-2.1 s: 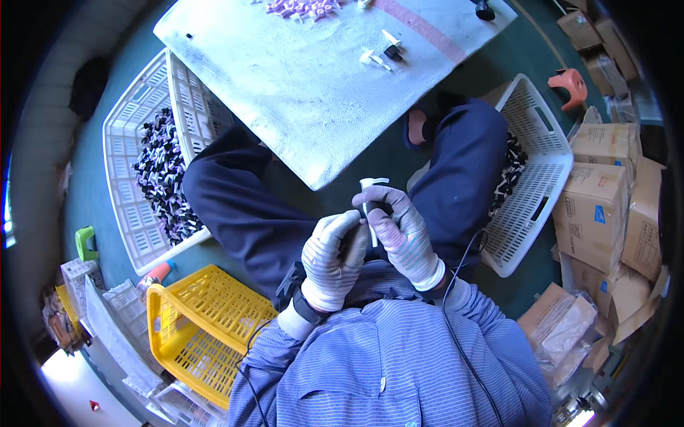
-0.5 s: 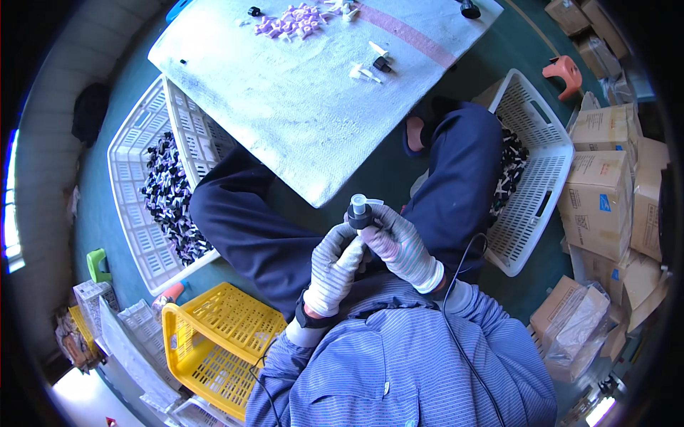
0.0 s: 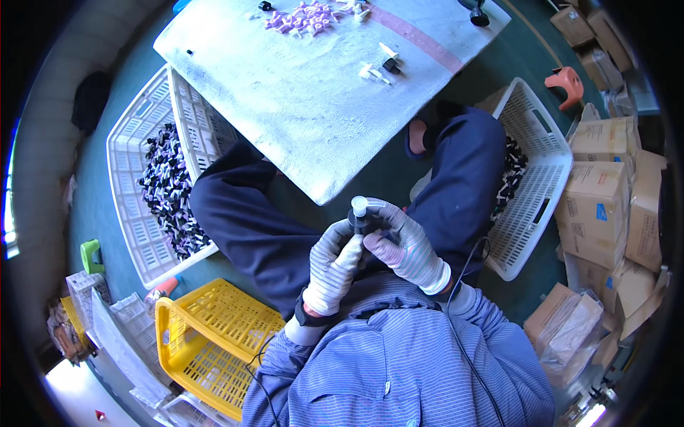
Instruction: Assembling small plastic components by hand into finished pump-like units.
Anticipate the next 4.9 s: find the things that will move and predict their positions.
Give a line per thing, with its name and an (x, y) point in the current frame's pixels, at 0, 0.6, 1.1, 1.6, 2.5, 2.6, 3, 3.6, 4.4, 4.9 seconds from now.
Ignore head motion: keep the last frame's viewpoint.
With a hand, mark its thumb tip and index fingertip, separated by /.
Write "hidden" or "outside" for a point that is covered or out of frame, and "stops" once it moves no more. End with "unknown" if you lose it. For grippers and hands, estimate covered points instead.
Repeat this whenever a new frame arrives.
black-collared pump with pale nozzle: (361, 219) (372, 217) (203, 193) hidden hidden hidden hidden hidden hidden hidden
black pump collar with stem: hidden hidden (237, 238) (300, 229) hidden hidden hidden (398, 171) hidden hidden
left hand: (362, 237)/(363, 226) (365, 242)/(364, 228) (219, 212)/(228, 203) (284, 205)/(295, 190) (341, 203)/(352, 185) (323, 198)/(336, 184) (357, 164)/(375, 169) (396, 172)/(395, 161) (411, 175)/(404, 165) (415, 170)/(410, 164)
right hand: (367, 239)/(363, 204) (366, 238)/(361, 211) (361, 234)/(354, 221) (358, 238)/(351, 226) (408, 213)/(396, 205) (450, 199)/(435, 190) (510, 200)/(505, 200) (479, 209)/(479, 210) (458, 209)/(462, 214) (465, 210)/(467, 209)

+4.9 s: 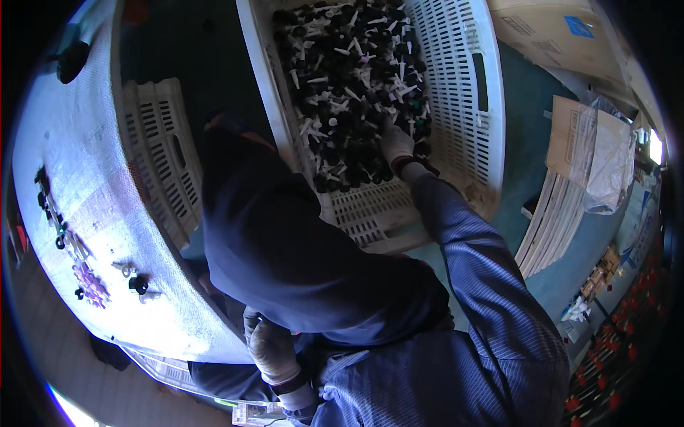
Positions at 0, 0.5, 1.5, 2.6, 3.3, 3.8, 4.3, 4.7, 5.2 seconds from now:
black pump collar with stem: hidden hidden (261, 317) (258, 390) (279, 397) (284, 391) (287, 395) (283, 400) (281, 401)
white pump housing tube: hidden hidden hidden (268, 390) (285, 399) (293, 396) (293, 395) (297, 390) hidden
left hand: (264, 325)/(259, 302) (264, 323)/(258, 299) (251, 326)/(253, 302) (257, 403)/(242, 377) (295, 402)/(263, 390) (299, 399)/(275, 382) (301, 403)/(275, 379) (289, 403)/(262, 382) (285, 405)/(273, 381)
right hand: (384, 133)/(386, 127) (395, 122)/(401, 121) (374, 130)/(386, 124) (272, 397)/(256, 381) (292, 399)/(278, 397) (298, 397)/(289, 392) (299, 397)/(290, 389) (302, 391)/(291, 386) (305, 386)/(295, 382)

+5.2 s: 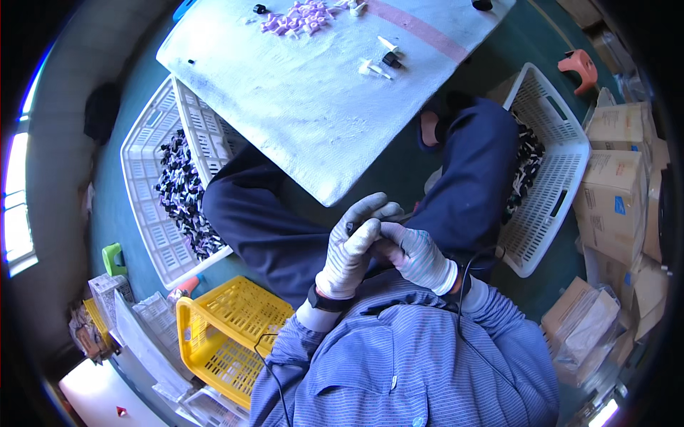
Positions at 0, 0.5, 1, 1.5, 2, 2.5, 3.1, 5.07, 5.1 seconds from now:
black pump collar with stem: (352, 228) hidden hidden hidden (347, 181) (292, 113) (308, 118) (325, 108) (325, 108)
left hand: (374, 223)/(382, 200) (376, 225)/(390, 222) (370, 222)/(381, 248) (377, 210)/(389, 226) (360, 190)/(362, 165) (307, 119)/(300, 105) (318, 119)/(311, 104) (332, 114)/(324, 96) (331, 114)/(323, 97)
right hand: (380, 243)/(374, 232) (381, 246)/(376, 235) (376, 255)/(374, 242) (373, 248)/(374, 228) (366, 202)/(363, 208) (379, 93)/(380, 91) (333, 36)/(326, 25) (326, 91)/(322, 81) (325, 92)/(321, 82)

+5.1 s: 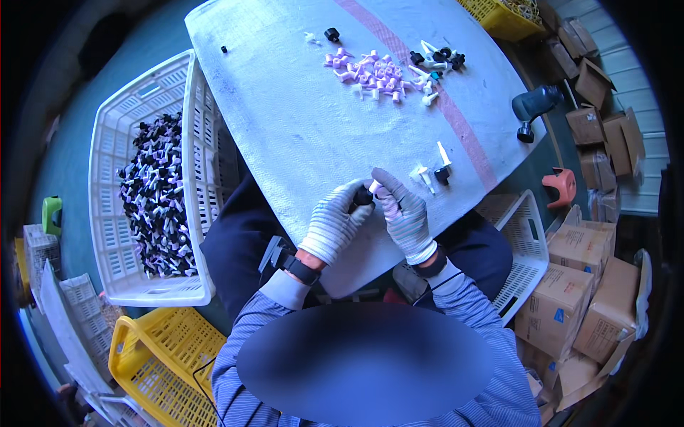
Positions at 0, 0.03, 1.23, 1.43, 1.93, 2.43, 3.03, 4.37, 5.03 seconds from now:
black pump collar with stem: (363, 196) (363, 197) (356, 194) (358, 197) hidden hidden hidden (291, 176) hidden
pink pump nozzle head: (375, 186) (375, 186) (362, 190) (365, 194) hidden hidden hidden (282, 166) hidden
left hand: (368, 207)/(365, 182) (367, 207)/(365, 183) (365, 208)/(362, 183) (364, 207)/(362, 183) (363, 213)/(362, 196) (361, 210)/(364, 188) (362, 221)/(364, 199) (303, 175)/(307, 175) (319, 202)/(314, 187)
right hand: (381, 189)/(377, 173) (380, 190)/(377, 173) (371, 208)/(368, 182) (375, 206)/(373, 180) (319, 176)/(336, 177) (315, 185)/(335, 184) (314, 183)/(335, 184) (446, 191)/(432, 188) (531, 238)/(517, 230)

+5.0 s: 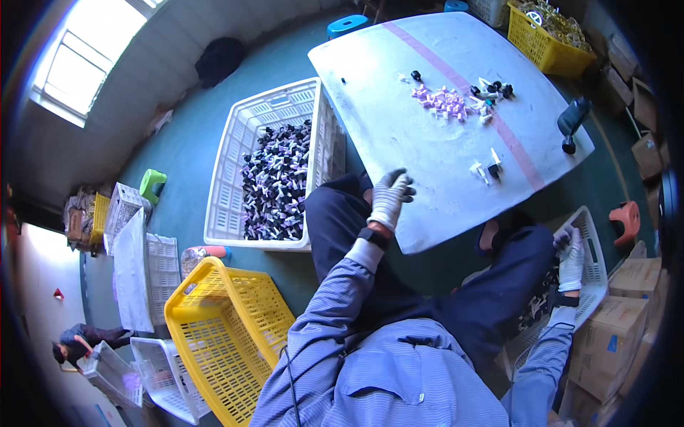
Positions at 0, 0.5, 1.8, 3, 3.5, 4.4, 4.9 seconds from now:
black-collared pump with pink nozzle: hidden hidden hidden (506, 228) (476, 223) (441, 218) hidden
left hand: (406, 175)/(405, 169) (458, 203)/(459, 194) (476, 212)/(471, 201) (493, 223)/(506, 206) (461, 227)/(464, 222) (435, 226)/(445, 220) (295, 174)/(295, 163)
right hand: (576, 230)/(565, 226) (520, 304)/(516, 307) (534, 286)/(533, 290) (514, 241)/(508, 234) (493, 225)/(487, 218) (480, 227)/(471, 217) (509, 227)/(501, 222)

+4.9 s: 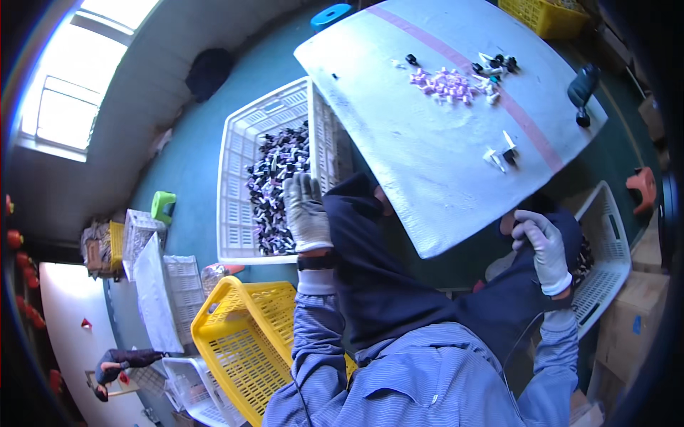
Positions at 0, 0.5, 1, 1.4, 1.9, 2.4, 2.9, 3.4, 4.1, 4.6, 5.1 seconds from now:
left hand: (294, 189)/(293, 176) (478, 200)/(477, 189) (505, 200)/(502, 190) (504, 193)/(498, 186) (492, 191)/(483, 182) (497, 192)/(490, 182) (489, 193)/(483, 185) (496, 192)/(490, 183) (496, 192)/(487, 181) (502, 193)/(493, 183) (501, 192)/(492, 183)
right hand: (530, 223)/(520, 216) (593, 250)/(589, 238) (547, 299)/(544, 300) (557, 289)/(556, 290) (575, 253)/(579, 246) (554, 265)/(555, 262) (532, 278)/(538, 275) (511, 288)/(515, 285) (536, 257)/(542, 259) (529, 269)/(534, 267) (544, 254)/(545, 255)

